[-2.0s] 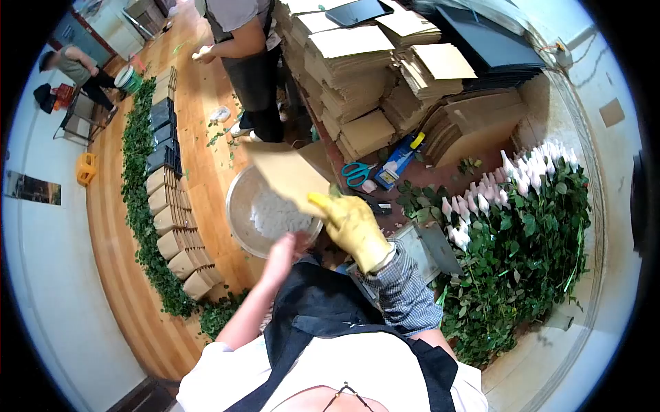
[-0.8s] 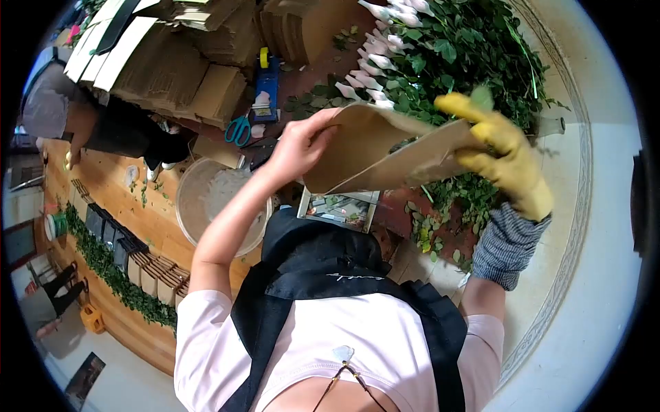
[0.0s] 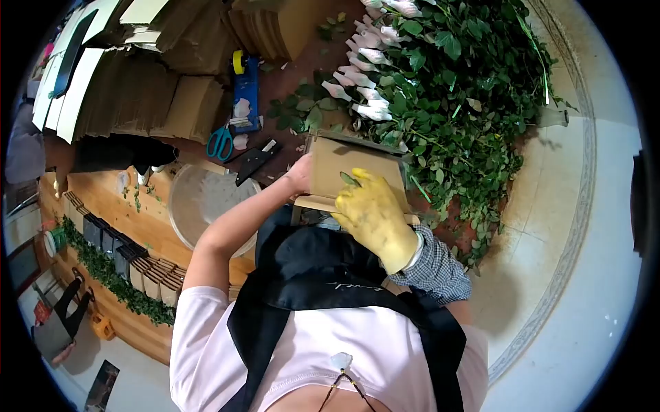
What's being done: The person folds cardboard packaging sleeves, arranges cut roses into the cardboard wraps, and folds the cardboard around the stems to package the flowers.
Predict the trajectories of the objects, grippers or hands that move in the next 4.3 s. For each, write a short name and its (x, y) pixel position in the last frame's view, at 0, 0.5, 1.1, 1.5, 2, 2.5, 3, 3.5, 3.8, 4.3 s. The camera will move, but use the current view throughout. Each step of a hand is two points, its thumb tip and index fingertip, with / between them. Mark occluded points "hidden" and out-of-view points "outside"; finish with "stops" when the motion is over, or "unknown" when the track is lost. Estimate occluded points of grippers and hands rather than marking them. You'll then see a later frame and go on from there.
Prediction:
large corrugated cardboard wrap: (345, 173) (353, 186) (355, 194) (356, 190) (350, 185) (346, 185) (357, 176) (359, 172) (333, 174) (335, 172)
left hand: (334, 177)/(342, 165) (332, 196)/(341, 158) (333, 196)/(342, 158) (333, 194)/(340, 159) (335, 194)/(338, 157) (337, 195)/(343, 156) (336, 194)/(346, 157) (333, 193)/(345, 157) (292, 175)/(298, 157) (200, 123)/(178, 108)
right hand: (335, 214)/(341, 209) (348, 142)/(353, 119) (360, 150)/(347, 128) (358, 166)/(349, 133) (380, 199)/(361, 182) (347, 170)/(351, 161) (421, 220)/(413, 197) (337, 229)/(328, 203) (355, 198)/(349, 157) (354, 197)/(350, 154)

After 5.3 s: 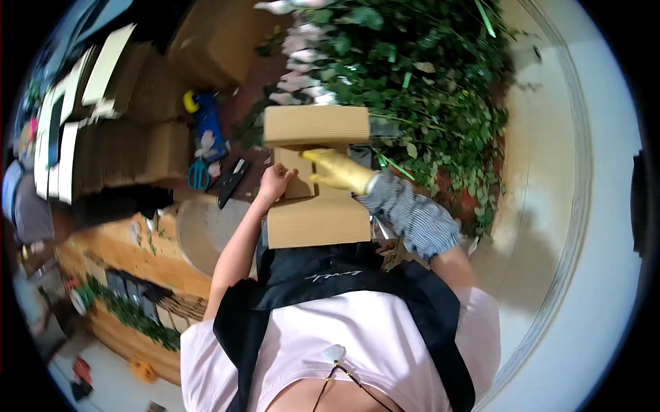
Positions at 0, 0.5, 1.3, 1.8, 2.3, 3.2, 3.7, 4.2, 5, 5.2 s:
large corrugated cardboard wrap: (325, 192) (313, 186) (321, 179) (317, 188) (325, 171) (323, 166) stops
small cardboard insert: (294, 173) (293, 162) stops
pink long-stemmed rose: hidden hidden (408, 97) (355, 181) (364, 191) (362, 190) stops
pink long-stemmed rose: hidden hidden hidden hidden (399, 132) (412, 111) (385, 118) hidden hidden hidden
pink long-stemmed rose: hidden hidden hidden hidden hidden hidden hidden (396, 79) (421, 92) (416, 86)
left hand: (295, 171)/(285, 175) (299, 175)/(297, 175) (302, 187)/(298, 178) (295, 165)/(301, 179) (304, 200)/(312, 187) (306, 197)/(307, 187) stops
right hand: (312, 173)/(302, 154) (314, 188)/(303, 179) (431, 109)/(427, 95) (390, 186)/(380, 181) (411, 139)/(409, 131) (426, 118)/(420, 101) (383, 133)/(388, 114) (405, 78)/(407, 74) (435, 100)/(437, 90) (451, 116)/(455, 100)

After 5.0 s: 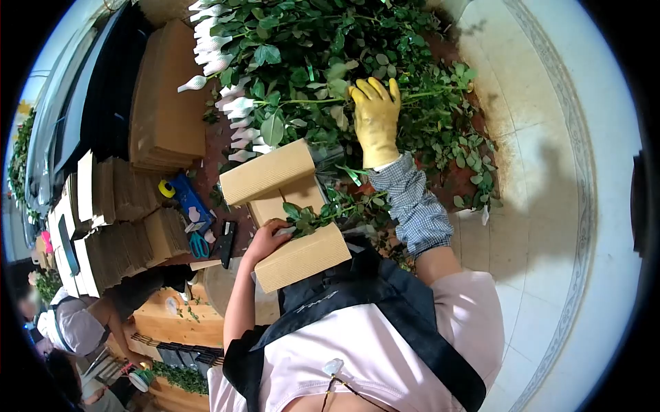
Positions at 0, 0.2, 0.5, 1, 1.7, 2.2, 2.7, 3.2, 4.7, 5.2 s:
pink long-stemmed rose: (335, 211) (334, 211) (327, 223) (330, 220) (337, 217) (337, 216) (335, 213) (338, 212) hidden hidden
pink long-stemmed rose: (340, 100) (328, 98) (336, 199) (349, 204) (354, 206) (357, 207) (355, 201) (353, 199) hidden hidden
pink long-stemmed rose: hidden hidden hidden hidden (380, 138) (505, 126) (484, 81) (316, 130) hidden hidden
left hand: (290, 236)/(287, 226) (289, 235)/(287, 226) (284, 230)/(281, 223) (286, 231)/(287, 220) (276, 238)/(283, 228) (276, 237)/(284, 228) (276, 238)/(283, 221) (283, 235)/(281, 217) (275, 227)/(275, 216) (277, 232)/(276, 211)
right hand: (357, 100)/(355, 89) (377, 108)/(370, 92) (379, 185)/(358, 179) (372, 202)/(369, 200) (402, 151)/(400, 134) (500, 146)/(505, 139) (504, 111)/(509, 99) (329, 128)/(325, 107) (358, 191)/(360, 192) (312, 68)/(301, 49)

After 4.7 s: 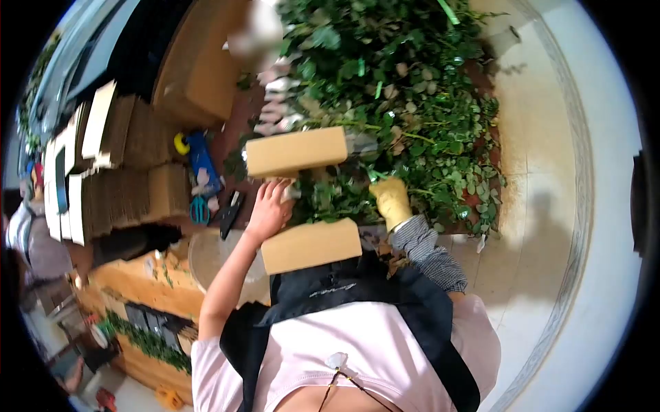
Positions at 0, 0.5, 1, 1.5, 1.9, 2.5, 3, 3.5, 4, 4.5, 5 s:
small cardboard insert: hidden (282, 184) (283, 183) (280, 184) (279, 182) hidden hidden hidden hidden hidden (271, 196)
pink long-stemmed rose: hidden (367, 39) (365, 32) (393, 54) (371, 147) (356, 182) (359, 180) (357, 180) hidden hidden hidden
pink long-stemmed rose: hidden hidden hidden hidden hidden hidden (363, 51) (346, 55) (377, 144) (351, 179) hidden
left hand: (289, 209)/(292, 198) (287, 214)/(292, 193) (288, 213)/(290, 188) (287, 213)/(288, 188) (288, 213)/(287, 190) (288, 212)/(288, 189) (287, 214)/(287, 191) (286, 215)/(289, 190) (287, 214)/(288, 190) (286, 213)/(286, 196) (275, 206)/(276, 209)
right hand: (374, 193)/(375, 194) (376, 64)/(369, 43) (376, 30)/(374, 22) (424, 55)/(417, 57) (422, 154)/(406, 143) (371, 187)/(367, 183) (379, 99)/(375, 77) (363, 50)/(361, 46) (412, 155)/(397, 149) (357, 181)/(355, 171) (290, 214)/(287, 211)

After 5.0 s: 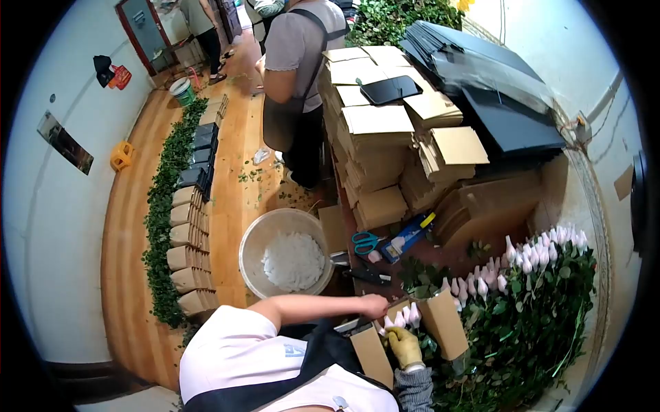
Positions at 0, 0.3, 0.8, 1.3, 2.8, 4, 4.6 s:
white mesh bud sleeves: (401, 319) (400, 319) (397, 316) (396, 315) (414, 320) (399, 319) (399, 313)
left hand: (386, 314)/(381, 313) (379, 335)/(378, 326) (391, 304)/(387, 300) (388, 301)/(384, 304) (409, 316)/(405, 314) (408, 323)/(405, 316) (403, 298)/(399, 303)
right hand: (391, 333)/(390, 328) (381, 343)/(389, 341) (388, 341)/(392, 336) (391, 338)/(398, 339) (407, 334)/(410, 341) (408, 335)/(408, 338) (417, 331)/(418, 328)

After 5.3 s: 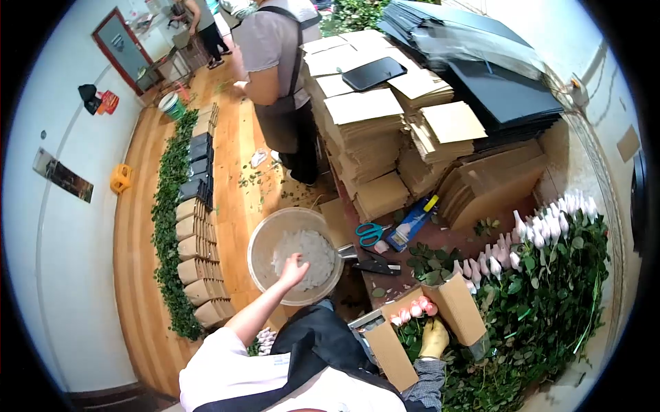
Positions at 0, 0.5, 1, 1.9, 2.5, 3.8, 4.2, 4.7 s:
left hand: (308, 263)/(299, 253) (327, 305)/(327, 302) (337, 330)/(342, 329) (391, 304)/(396, 301) (397, 321)/(401, 314) (414, 312)/(419, 299) (412, 311)/(417, 299) (412, 306)/(417, 289)
right hand: (429, 320)/(434, 318) (429, 320)/(435, 317) (429, 320)/(433, 321) (403, 327)/(409, 324) (418, 320)/(420, 321) (411, 320)/(419, 315) (428, 315)/(434, 308) (414, 313)/(430, 299)

